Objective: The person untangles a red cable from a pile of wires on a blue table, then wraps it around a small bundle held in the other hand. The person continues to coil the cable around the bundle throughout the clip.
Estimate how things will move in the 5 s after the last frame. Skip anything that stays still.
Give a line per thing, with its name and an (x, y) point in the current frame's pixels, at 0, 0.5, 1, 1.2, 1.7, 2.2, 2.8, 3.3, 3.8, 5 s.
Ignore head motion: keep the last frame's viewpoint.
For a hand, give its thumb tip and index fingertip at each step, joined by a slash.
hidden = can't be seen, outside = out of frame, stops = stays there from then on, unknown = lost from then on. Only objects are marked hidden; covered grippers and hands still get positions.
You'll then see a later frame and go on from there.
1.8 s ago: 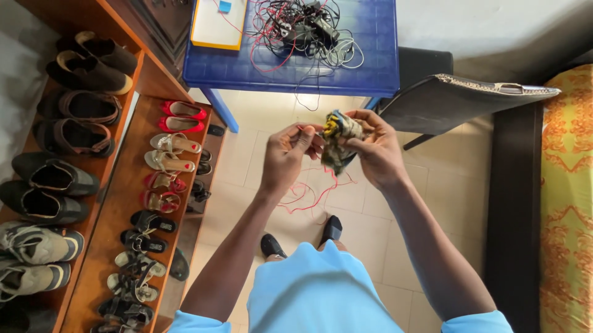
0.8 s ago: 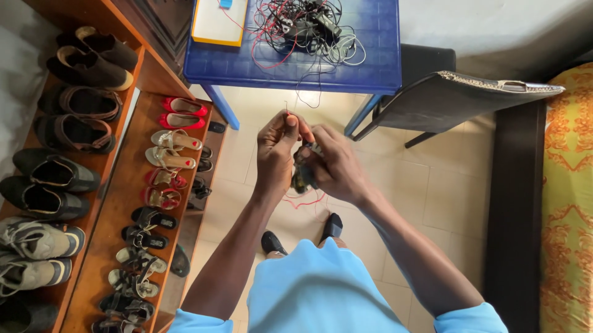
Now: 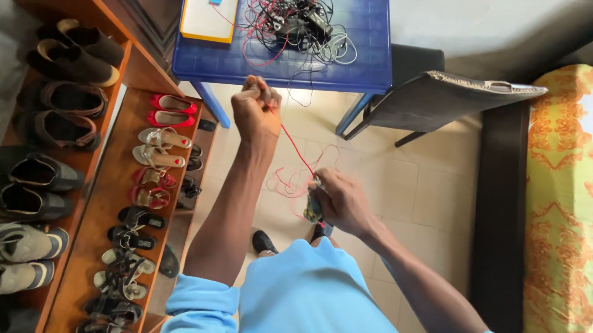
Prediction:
thin red cable: (301, 157) (315, 154) (306, 110) (294, 105) (290, 153) (305, 135) (277, 110) (270, 143) (312, 136) (277, 128)
bunched green and yellow patterned cloth: (315, 202) (336, 196) (320, 172) (311, 175) (309, 200) (317, 179) (297, 171) (303, 196) (318, 173) (331, 192)
left hand: (262, 85)/(259, 85) (257, 51)/(275, 51) (309, 116)/(317, 112) (307, 125)/(306, 113) (251, 105)/(243, 89) (258, 88)/(267, 78) (284, 113)/(295, 120) (200, 61)/(199, 64) (288, 111)/(300, 106) (190, 54)/(197, 58)
right hand: (316, 185)/(318, 180) (332, 183)/(331, 177) (323, 149)/(322, 153) (316, 151)/(314, 154) (307, 179)/(311, 183) (314, 158)/(313, 164) (297, 148)/(298, 152) (298, 179)/(299, 180) (320, 152)/(319, 159) (327, 173)/(327, 178)

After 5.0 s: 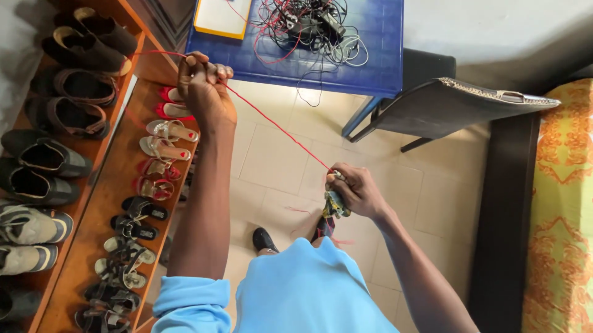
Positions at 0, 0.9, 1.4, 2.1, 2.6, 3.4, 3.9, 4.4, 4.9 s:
thin red cable: (283, 131) (296, 113) (278, 158) (286, 157) (295, 128) (294, 135) (284, 142) (276, 142) (300, 185)
bunched green and yellow patterned cloth: (335, 197) (321, 176) (316, 215) (328, 200) (316, 181) (309, 168) (302, 168) (300, 178) (307, 138)
left hand: (197, 55)/(204, 60) (302, 117)/(315, 122) (225, 86)/(230, 83) (215, 85)/(229, 83) (301, 129)/(306, 125) (271, 98)/(278, 94) (235, 81)/(245, 78) (220, 81)/(229, 76) (264, 81)/(273, 80)
right hand: (331, 178)/(331, 183) (322, 157)/(319, 162) (310, 196)/(309, 198) (322, 178)/(324, 185) (313, 162)/(313, 170) (306, 149)/(302, 162) (297, 159)/(290, 152) (297, 172)/(290, 165) (304, 142)/(300, 106)

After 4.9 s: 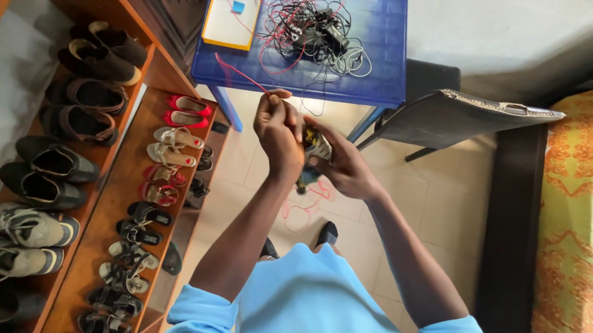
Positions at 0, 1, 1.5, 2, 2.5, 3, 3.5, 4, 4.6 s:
thin red cable: (306, 199) (285, 157) (290, 162) (286, 176) (315, 139) (316, 143) (321, 139) (312, 193) (316, 200)
bunched green and yellow patterned cloth: (314, 153) (293, 188) (307, 202) (313, 227) (330, 193) (338, 186) (339, 158) (342, 157) (343, 163)
left hand: (274, 96)/(283, 95) (255, 107)/(263, 108) (250, 114)/(258, 110) (231, 110)/(234, 117) (256, 111)/(271, 112) (286, 116)/(290, 112) (319, 134)/(315, 131) (323, 139)/(327, 135) (323, 143)/(324, 137)
right hand: (311, 157)/(308, 121) (292, 175)/(288, 173) (307, 189)/(304, 191) (309, 215)/(306, 215) (324, 181)/(317, 178) (330, 173)/(327, 172) (329, 143)/(329, 140) (332, 142)/(334, 141) (330, 145)/(331, 145)

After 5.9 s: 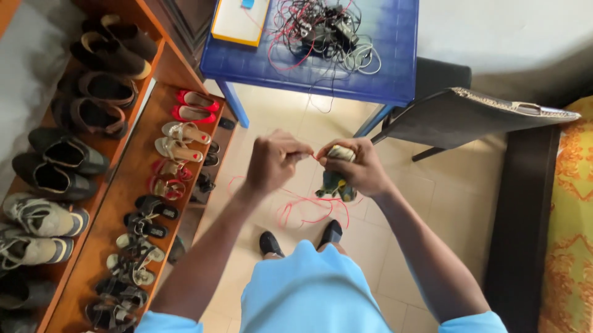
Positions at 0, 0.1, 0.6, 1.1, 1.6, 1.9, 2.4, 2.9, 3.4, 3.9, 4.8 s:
thin red cable: (310, 205) (310, 206) (306, 196) (321, 184) (300, 195) (295, 180) (301, 189) (306, 189) (325, 156) (317, 143) (327, 149)
bunched green and yellow patterned cloth: (337, 173) (337, 178) (335, 172) (341, 164) (311, 164) (327, 141) (315, 150) (318, 162) (357, 155) (360, 153) (356, 150)
left hand: (306, 151)/(311, 147) (303, 151)/(311, 146) (315, 149)/(312, 146) (310, 160)/(314, 159) (299, 152)/(304, 151) (297, 141)/(297, 144) (305, 153)/(310, 150) (310, 155)/(306, 158) (300, 163)/(297, 164) (271, 147)/(274, 142) (299, 155)/(298, 168)
right hand: (322, 162)/(320, 161) (322, 164)/(321, 162) (325, 154)/(326, 154) (337, 160)/(332, 151) (322, 168)/(303, 128) (324, 135)/(344, 120) (308, 160)/(317, 132) (326, 169)/(319, 153) (367, 160)/(356, 146) (365, 159)/(358, 144) (364, 153)/(356, 141)

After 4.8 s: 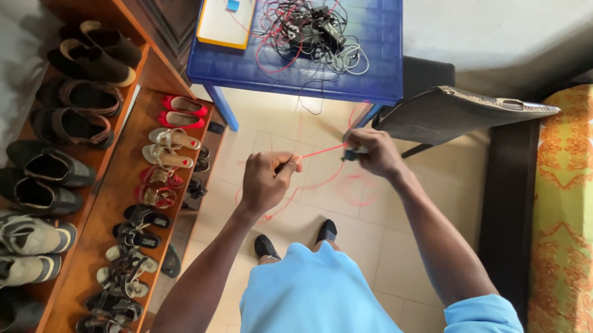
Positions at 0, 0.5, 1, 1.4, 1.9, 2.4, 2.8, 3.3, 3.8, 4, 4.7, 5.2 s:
thin red cable: (322, 151) (321, 135) (363, 206) (319, 146) (313, 140) (310, 154) (300, 188) (307, 193) (310, 153) (307, 141) (317, 166) (311, 155)
bunched green and yellow patterned cloth: (351, 152) (371, 145) (328, 161) (349, 143) (378, 142) (331, 164) (320, 159) (314, 156) (364, 146) (367, 142) (356, 127) (404, 111)
left hand: (296, 157)/(295, 170) (274, 152)/(273, 170) (315, 147)/(310, 152) (294, 147)/(291, 154) (254, 155)/(255, 160) (294, 155)/(293, 170) (311, 145)/(307, 153) (305, 142)/(300, 152) (263, 161)/(256, 174) (238, 150)/(236, 163) (268, 158)/(272, 171) (234, 179)/(227, 183)
right hand: (359, 155)/(351, 143) (379, 153)/(371, 140) (338, 166)/(333, 153) (358, 148)/(349, 137) (379, 145)/(375, 134) (335, 166)/(330, 158) (320, 159)/(311, 147) (311, 158)/(312, 146) (364, 149)/(358, 141) (376, 147)/(365, 136) (359, 114)/(361, 114) (409, 98)/(413, 99)

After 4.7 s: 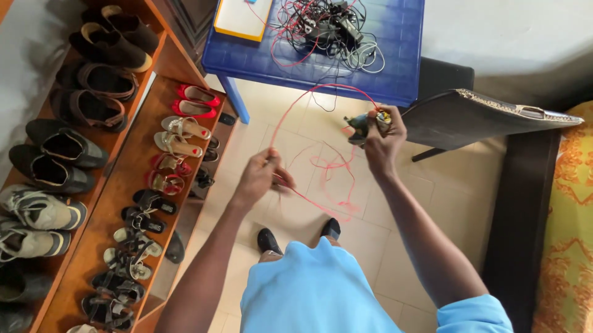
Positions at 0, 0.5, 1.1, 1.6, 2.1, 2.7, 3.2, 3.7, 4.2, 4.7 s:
thin red cable: (326, 162) (321, 151) (354, 164) (340, 168) (323, 188) (325, 143) (317, 156) (318, 149) (321, 152) (320, 160)
bunched green and yellow patterned cloth: (369, 125) (418, 111) (430, 108) (396, 121) (331, 143) (337, 152) (352, 153) (373, 156) (339, 158) (370, 157)
left hand: (278, 151)/(281, 164) (243, 170)/(236, 173) (263, 176)/(261, 187) (236, 156)/(225, 142) (317, 139)/(319, 136) (312, 147)/(311, 154) (292, 166)/(286, 168) (270, 170)/(261, 179) (311, 156)/(311, 166) (280, 170)/(278, 175)
right hand: (372, 112)/(374, 112) (424, 99)/(429, 99) (434, 95)/(442, 95) (402, 107)/(406, 104) (330, 140)/(330, 127) (339, 157)/(329, 132) (353, 155)/(354, 145) (376, 162)/(371, 148) (342, 164)/(339, 152) (372, 165)/(365, 152)

